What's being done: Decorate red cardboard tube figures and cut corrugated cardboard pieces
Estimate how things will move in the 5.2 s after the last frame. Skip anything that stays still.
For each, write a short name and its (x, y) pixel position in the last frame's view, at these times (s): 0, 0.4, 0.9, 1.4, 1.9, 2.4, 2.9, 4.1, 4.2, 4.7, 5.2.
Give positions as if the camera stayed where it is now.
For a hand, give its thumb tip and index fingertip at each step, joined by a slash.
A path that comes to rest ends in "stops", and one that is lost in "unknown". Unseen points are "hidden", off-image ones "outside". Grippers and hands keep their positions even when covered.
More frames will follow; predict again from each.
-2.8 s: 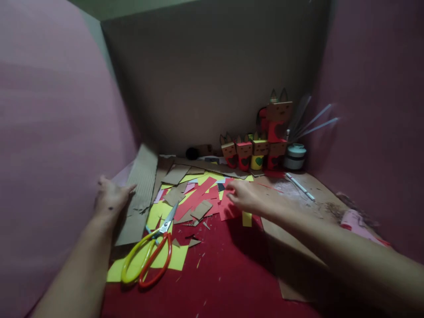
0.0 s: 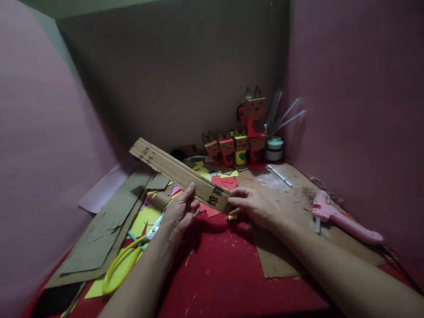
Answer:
narrow corrugated cardboard strip with black print: (182, 175) (178, 171) (165, 174) (177, 193) (194, 187) (194, 186) (212, 197) (208, 198) (206, 197) (204, 195) (205, 193)
left hand: (195, 186)/(194, 187) (195, 188)/(201, 185) (195, 181)/(201, 188) (190, 186)/(194, 179) (210, 208)/(211, 179) (219, 208)/(217, 180) (219, 207)/(218, 195) (210, 232)/(220, 230) (204, 232)/(215, 229) (207, 227)/(213, 227) (214, 222)/(213, 229)
right hand: (227, 202)/(227, 199) (232, 197)/(231, 196) (241, 182)/(238, 189) (247, 209)/(233, 182) (235, 223)/(223, 211) (231, 236)/(219, 229) (226, 230)/(218, 221) (228, 215)/(216, 199) (229, 220)/(218, 209) (220, 222)/(223, 221) (216, 218)/(225, 218)

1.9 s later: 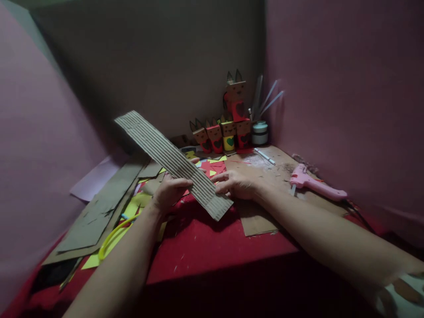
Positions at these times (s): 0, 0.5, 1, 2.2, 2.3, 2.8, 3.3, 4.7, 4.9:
narrow corrugated cardboard strip with black print: (176, 163) (177, 161) (196, 173) (194, 176) (191, 175) (189, 171) stops
left hand: (194, 183)/(195, 160) (201, 182)/(200, 160) (202, 182)/(202, 173) (194, 204)/(203, 201) (188, 204)/(198, 200) (192, 200)/(197, 200) (199, 197)/(198, 203) (202, 194)/(194, 201) (201, 194)/(193, 200)
right hand: (216, 194)/(206, 186) (213, 205)/(203, 201) (209, 202)/(202, 196) (212, 190)/(202, 179) (212, 194)/(203, 186) (203, 194)/(206, 195) (200, 194)/(209, 194) (206, 193)/(215, 186) (203, 190)/(210, 187)

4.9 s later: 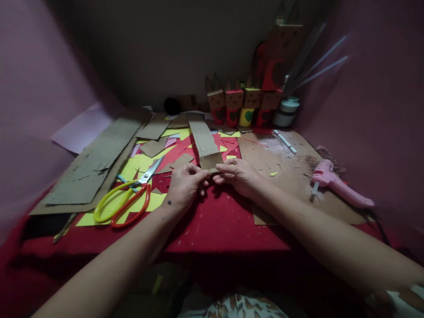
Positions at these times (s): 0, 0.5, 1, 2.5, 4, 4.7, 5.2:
left hand: (211, 171)/(203, 176) (217, 171)/(204, 177) (219, 173)/(215, 174) (216, 171)/(214, 172) (217, 172)/(210, 165) (214, 174)/(210, 181) (215, 172)/(210, 182)
right hand: (215, 167)/(222, 166) (214, 170)/(221, 161) (213, 171)/(217, 161) (214, 166)/(209, 178) (212, 172)/(213, 176) (212, 172)/(212, 179) (210, 171)/(212, 179)

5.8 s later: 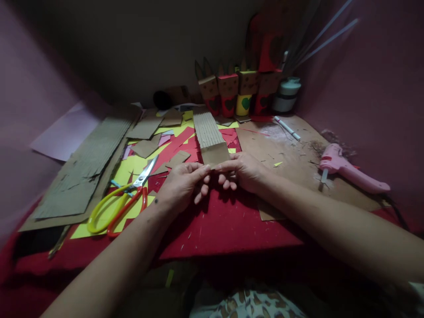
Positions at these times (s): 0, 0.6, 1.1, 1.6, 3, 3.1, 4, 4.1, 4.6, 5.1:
narrow corrugated cardboard strip with black print: (209, 135) (203, 137) (205, 145) (205, 146) (203, 146) (203, 146) (194, 98) (201, 93) (295, 87) hidden
left hand: (216, 167)/(210, 180) (215, 169)/(212, 177) (214, 164)/(210, 171) (216, 168)/(217, 164) (211, 171)/(213, 157) (211, 171)/(213, 157) (218, 166)/(215, 157) (219, 167)/(216, 157) (208, 161)/(213, 165) unknown
right hand: (213, 169)/(215, 175) (213, 169)/(216, 177) (215, 165)/(213, 166) (215, 165)/(219, 169) (214, 168)/(210, 166) (214, 168)/(209, 166) (217, 166)/(212, 157) (217, 164)/(211, 155) (215, 164)/(212, 161) unknown

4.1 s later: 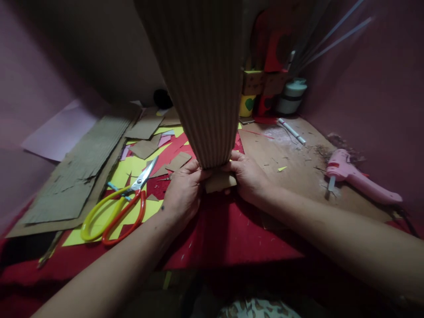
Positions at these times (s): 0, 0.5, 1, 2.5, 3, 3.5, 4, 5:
narrow corrugated cardboard strip with black print: (204, 93) (307, 89) hidden (244, 234) (184, 235) (65, 91) (148, 103) (151, 116)
left hand: (222, 172)/(218, 161) (211, 165)/(215, 169) unknown

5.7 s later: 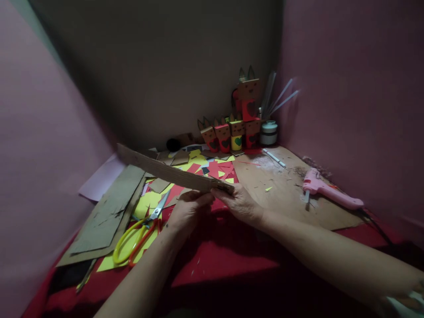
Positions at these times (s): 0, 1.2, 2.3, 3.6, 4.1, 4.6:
narrow corrugated cardboard strip with black print: (172, 174) (188, 175) (181, 170) (179, 143) (188, 148) (212, 154)
left hand: (215, 194)/(213, 198) (206, 212)/(211, 219) (218, 184)/(217, 195) (218, 205)/(215, 208) (223, 204)/(222, 200) (229, 206)/(224, 213)
right hand: (211, 191)/(204, 190) (217, 191)/(204, 180) (219, 179)/(211, 179) (217, 192)/(223, 194) (215, 192)/(217, 194) (219, 183)/(222, 187)

